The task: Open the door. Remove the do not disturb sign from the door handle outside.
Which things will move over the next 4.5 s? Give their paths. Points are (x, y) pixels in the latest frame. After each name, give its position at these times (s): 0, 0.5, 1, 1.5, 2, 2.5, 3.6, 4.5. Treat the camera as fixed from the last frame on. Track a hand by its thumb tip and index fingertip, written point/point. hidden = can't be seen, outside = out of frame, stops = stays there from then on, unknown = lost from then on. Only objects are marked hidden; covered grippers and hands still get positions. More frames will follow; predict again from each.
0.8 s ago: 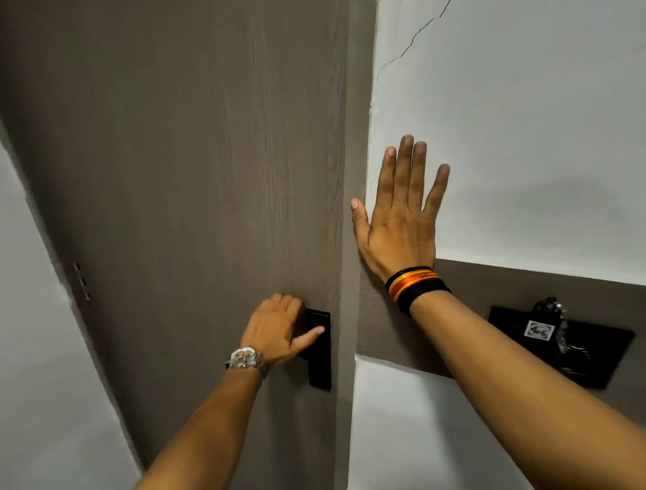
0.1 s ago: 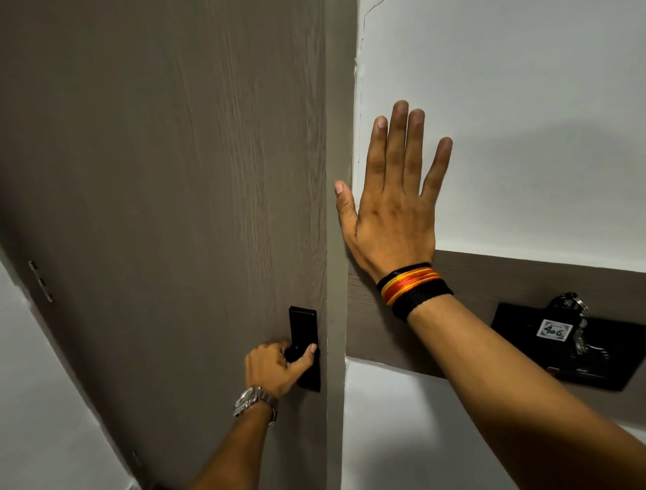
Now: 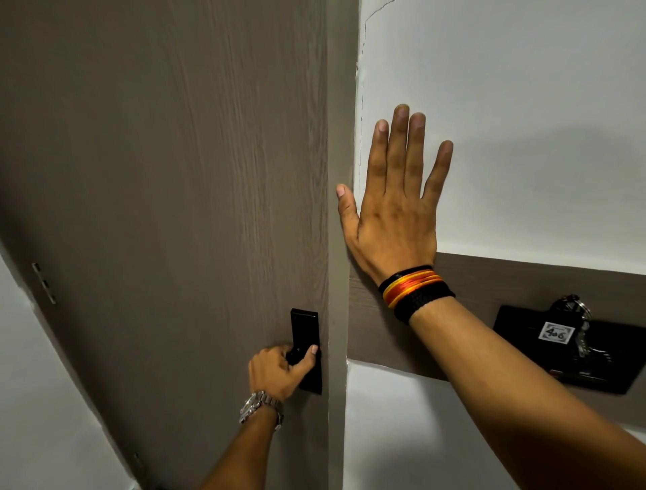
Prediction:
brown wooden door: (187, 224) (184, 218) (179, 206) (172, 209) (141, 226) (54, 284) outside outside
black lever door handle: (293, 356) (293, 358) (292, 357) (280, 379) (232, 447) outside outside outside
white do not disturb sign: hidden hidden hidden hidden (305, 446) (305, 446) outside (238, 324)
left hand: (316, 348)/(286, 374) (315, 346)/(295, 375) (314, 345)/(298, 363) (304, 360)/(295, 382) (257, 434)/(223, 455) outside outside outside
right hand: (346, 179)/(391, 120) (344, 180)/(391, 119) (343, 180)/(389, 118) (343, 182)/(389, 120) (345, 189)/(383, 128) outside/(255, 450) outside (241, 350)/(241, 315)

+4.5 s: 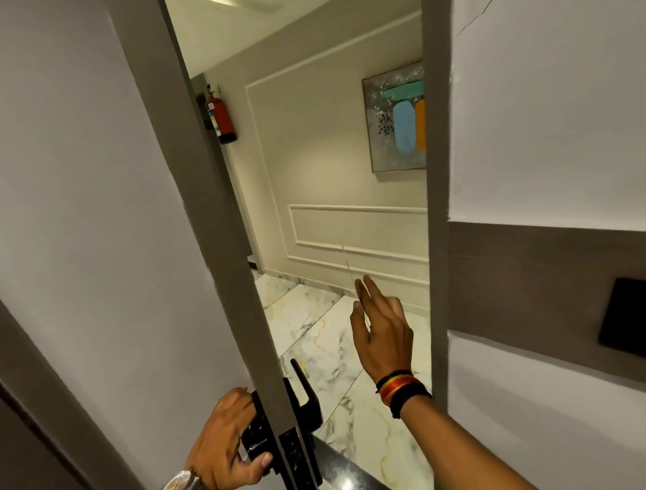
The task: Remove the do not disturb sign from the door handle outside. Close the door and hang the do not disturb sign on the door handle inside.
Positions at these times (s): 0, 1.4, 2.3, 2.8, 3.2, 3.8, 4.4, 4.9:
brown wooden door: (214, 242) (291, 210) (304, 214) (300, 216) (300, 216) (300, 216) hidden hidden
black lever door handle: (254, 437) (376, 344) (388, 320) (397, 335) (397, 335) (397, 335) hidden hidden
white do not disturb sign: (354, 288) (561, 180) (557, 185) (546, 190) (511, 191) outside hidden hidden
left hand: (274, 440)/(282, 397) (403, 350)/(371, 345) (409, 312)/(388, 320) (376, 270)/(383, 284) (474, 210)/(485, 211) outside unknown
right hand: (358, 304)/(357, 280) (496, 167)/(555, 111) (491, 160)/(555, 113) (542, 140)/(554, 110) (529, 120)/(533, 100) outside unknown

